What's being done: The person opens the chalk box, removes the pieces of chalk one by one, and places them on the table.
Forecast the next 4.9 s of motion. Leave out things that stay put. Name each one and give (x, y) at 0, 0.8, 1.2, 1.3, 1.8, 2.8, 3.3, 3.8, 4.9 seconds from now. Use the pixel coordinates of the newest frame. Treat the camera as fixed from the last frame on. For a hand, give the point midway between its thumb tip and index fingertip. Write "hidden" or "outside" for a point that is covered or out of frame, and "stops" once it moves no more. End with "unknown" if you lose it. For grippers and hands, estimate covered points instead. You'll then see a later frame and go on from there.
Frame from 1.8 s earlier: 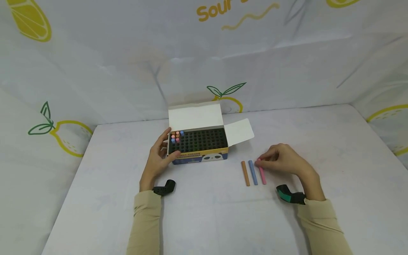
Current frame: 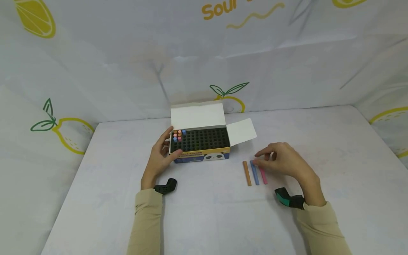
blue chalk stick: (184, 132) (184, 132) (184, 132) (184, 132) (184, 132) (183, 132) (182, 125) (182, 125) (193, 137)
right hand: (260, 163) (223, 148) (202, 137) (199, 134) (189, 130) (188, 130) (185, 123) (183, 122) (194, 131)

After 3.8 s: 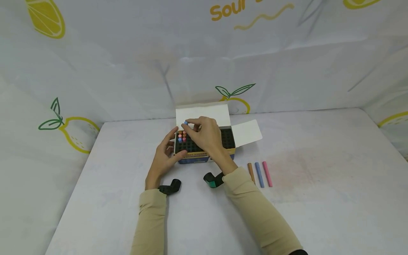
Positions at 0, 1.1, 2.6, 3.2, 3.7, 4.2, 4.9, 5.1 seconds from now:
blue chalk stick: (187, 126) (199, 138) (227, 158) (263, 161) (277, 171) stops
right hand: (188, 123) (199, 132) (228, 155) (266, 157) (280, 164) (280, 167) (276, 165) (275, 165)

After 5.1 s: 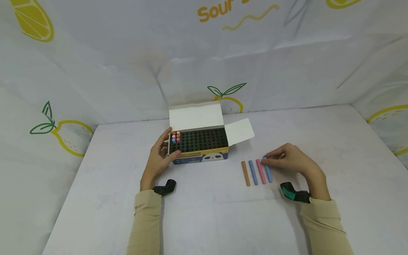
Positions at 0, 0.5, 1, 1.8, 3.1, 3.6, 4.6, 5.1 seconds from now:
right hand: (268, 163) (268, 162) (268, 163) (269, 153) (234, 122) (203, 129) (181, 139) (182, 140)

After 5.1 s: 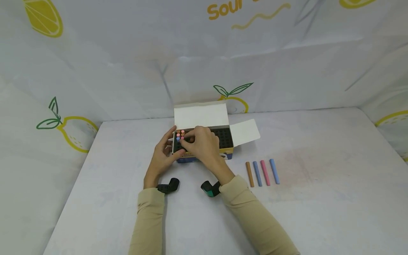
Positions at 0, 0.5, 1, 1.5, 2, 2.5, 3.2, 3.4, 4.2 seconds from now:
pink chalk stick: (182, 138) (181, 135) (179, 131) (180, 130) (182, 133) (191, 138) (213, 150) (218, 154) (249, 162)
right hand: (187, 139) (185, 135) (181, 131) (180, 125) (183, 126) (191, 132) (214, 146) (220, 150) (252, 156)

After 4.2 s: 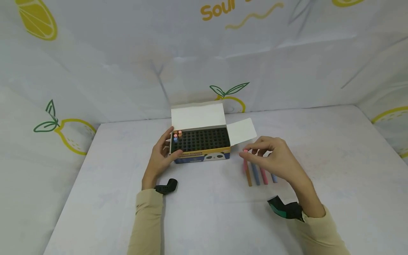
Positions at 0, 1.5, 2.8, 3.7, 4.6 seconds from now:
pink chalk stick: (245, 161) (281, 171) (280, 170) stops
right hand: (248, 156) (281, 161) (279, 161) (280, 151) (236, 121)

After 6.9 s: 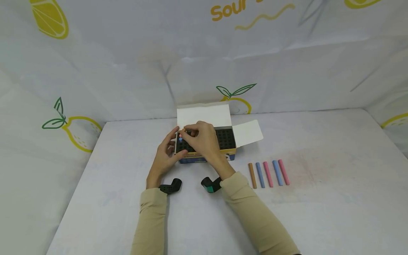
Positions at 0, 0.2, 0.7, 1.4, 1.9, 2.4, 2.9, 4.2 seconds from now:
orange chalk stick: (183, 132) (182, 131) (185, 129) (195, 137) (205, 146) (227, 153) (251, 160) (293, 174)
right hand: (186, 132) (185, 131) (185, 124) (195, 131) (206, 143) (230, 148) (253, 155) (294, 164)

